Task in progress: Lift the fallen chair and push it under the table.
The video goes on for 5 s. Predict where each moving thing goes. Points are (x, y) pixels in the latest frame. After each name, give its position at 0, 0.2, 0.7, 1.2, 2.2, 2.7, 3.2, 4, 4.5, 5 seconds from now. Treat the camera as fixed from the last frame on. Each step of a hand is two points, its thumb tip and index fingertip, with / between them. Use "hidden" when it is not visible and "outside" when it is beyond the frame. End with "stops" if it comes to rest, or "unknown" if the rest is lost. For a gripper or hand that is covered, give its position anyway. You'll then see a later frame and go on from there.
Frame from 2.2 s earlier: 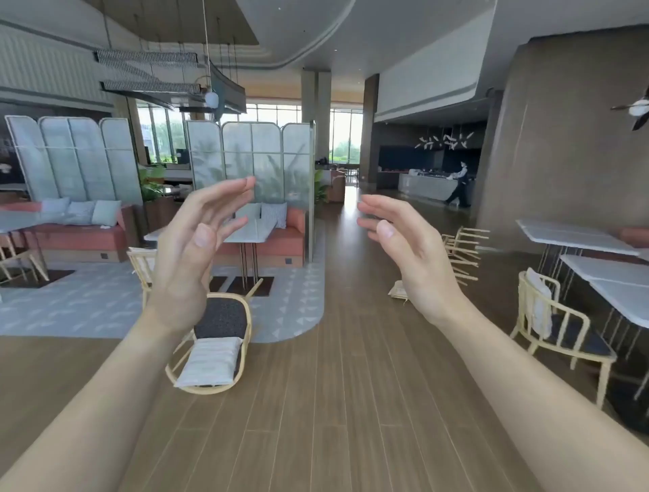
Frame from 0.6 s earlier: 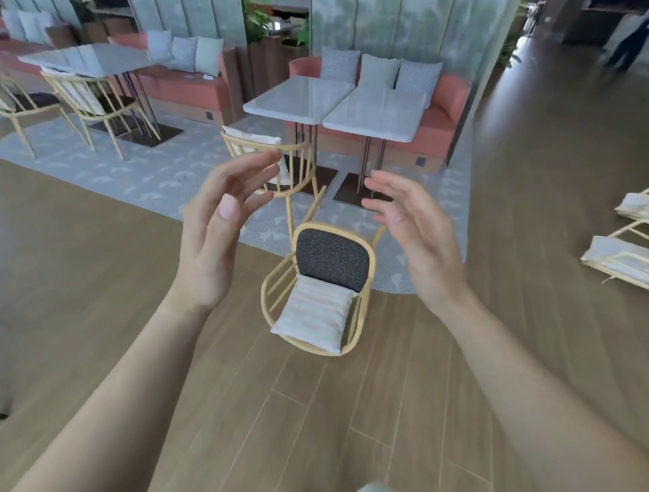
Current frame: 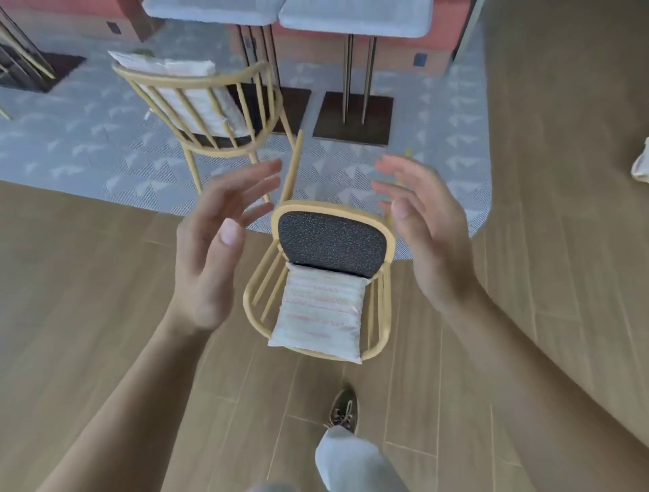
wooden armchair with striped cushion: (327, 272) (327, 272) (327, 272) (330, 274) (358, 160) (372, 122) (372, 119) (371, 90) (372, 95) (356, 70)
left hand: (240, 204)/(270, 168) (280, 212)/(294, 196) (312, 279)/(315, 271) (300, 305)/(296, 300) (333, 159)/(323, 179) (343, 113)/(331, 135) (344, 115)/(336, 135) (357, 130)/(356, 115) (360, 123)/(356, 126) (347, 96)/(343, 99)
right hand: (390, 191)/(379, 160) (357, 214)/(356, 195) (335, 288)/(347, 278) (340, 315)/(351, 309) (384, 180)/(382, 193) (399, 125)/(394, 139) (398, 118)/(400, 134) (381, 123)/(392, 117) (379, 123)/(386, 127) (362, 95)/(369, 98)

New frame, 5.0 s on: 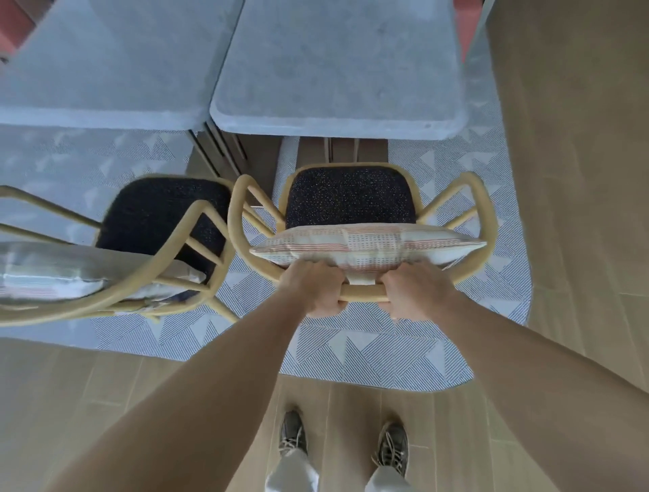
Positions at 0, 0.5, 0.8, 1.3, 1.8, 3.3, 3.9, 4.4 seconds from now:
wooden armchair with striped cushion: (355, 227) (328, 209) (325, 239) (326, 264) (324, 266) hidden hidden hidden
left hand: (347, 299)/(340, 291) (317, 277)/(310, 272) (310, 312)/(305, 305) (307, 347)/(302, 338) (304, 348)/(294, 341) unknown
right hand: (375, 298)/(385, 290) (343, 279)/(355, 275) (341, 316)/(350, 309) (342, 349)/(352, 342) (341, 350)/(350, 344) unknown

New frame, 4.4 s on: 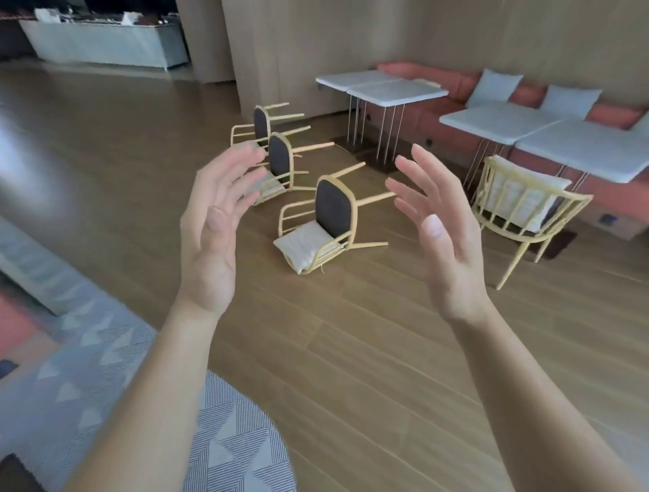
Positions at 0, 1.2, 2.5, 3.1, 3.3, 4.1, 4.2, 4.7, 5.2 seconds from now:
wooden armchair with striped cushion: (324, 229) (324, 229) (324, 229) (324, 229) (326, 235) (335, 188) (338, 184) (355, 177) (366, 176)
left hand: (220, 193)/(254, 143) (241, 58)/(254, 56) (293, 109)/(306, 114) (306, 222)/(311, 217) (301, 235)/(306, 227) (313, 178)/(318, 175) (317, 171)/(321, 172) (341, 161)/(341, 166) (356, 162)/(354, 168)
right hand: (423, 205)/(411, 155) (293, 69)/(302, 65) (310, 117)/(324, 125) (314, 235)/(327, 242) (313, 244)/(319, 255) (326, 197)/(325, 206) (330, 190)/(329, 201) (355, 180)/(351, 188) (374, 175)/(369, 185)

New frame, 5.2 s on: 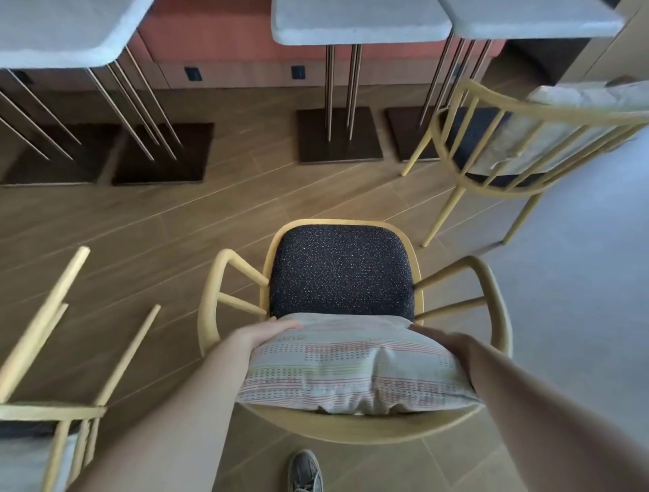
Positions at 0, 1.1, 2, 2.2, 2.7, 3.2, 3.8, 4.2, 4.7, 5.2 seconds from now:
wooden armchair with striped cushion: (343, 317) (345, 308) (341, 200) (335, 179) (331, 143) (327, 136) (326, 155) (329, 160) (346, 165) (351, 167)
left hand: (305, 324)/(287, 321) (344, 432)/(329, 404) (342, 225)/(335, 219) (334, 189)/(325, 185) (323, 128)/(316, 130) (323, 114)/(317, 116) (325, 129)/(322, 134) (334, 137)/(329, 138) (362, 138)/(354, 140) (372, 140)/(364, 143)
right hand: (407, 329)/(412, 356) (378, 442)/(377, 411) (378, 217)/(376, 218) (364, 182)/(363, 184) (348, 121)/(348, 127) (337, 113)/(339, 114) (353, 127)/(359, 133) (364, 129)/(366, 137) (389, 133)/(393, 140) (399, 136)/(402, 142)

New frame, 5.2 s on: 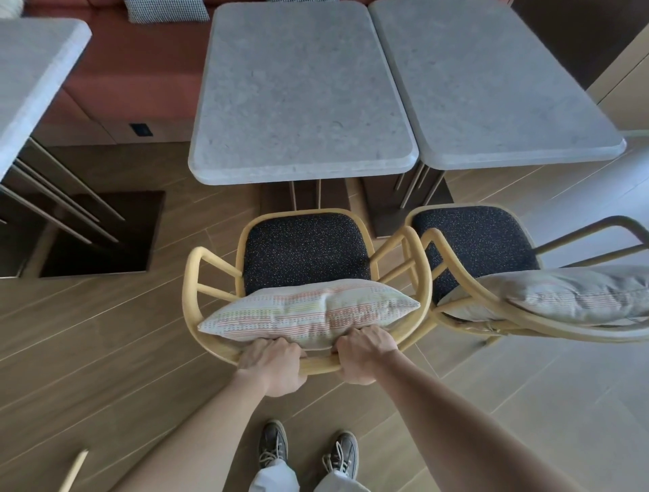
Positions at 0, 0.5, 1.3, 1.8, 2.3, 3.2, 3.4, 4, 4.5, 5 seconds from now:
wooden armchair with striped cushion: (74, 470) (74, 470) (74, 470) (74, 470) (74, 470) (74, 470) (74, 470) (74, 470) (74, 470) outside
right hand: (340, 358)/(347, 354) (338, 363)/(348, 359) (333, 232)/(272, 114) unknown

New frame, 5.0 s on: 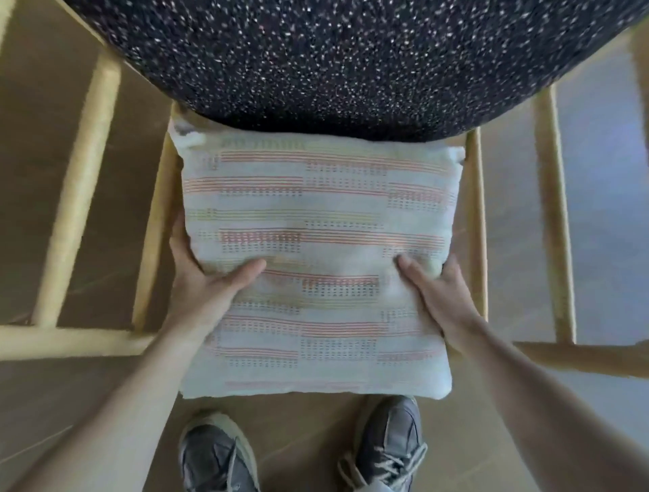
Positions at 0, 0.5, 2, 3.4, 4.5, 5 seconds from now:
wooden armchair with striped cushion: (322, 142) (340, 79) hidden hidden hidden hidden
left hand: (268, 265)/(202, 210) (161, 345)/(131, 281) unknown
right hand: (390, 261)/(402, 245) (560, 325)/(492, 309) unknown

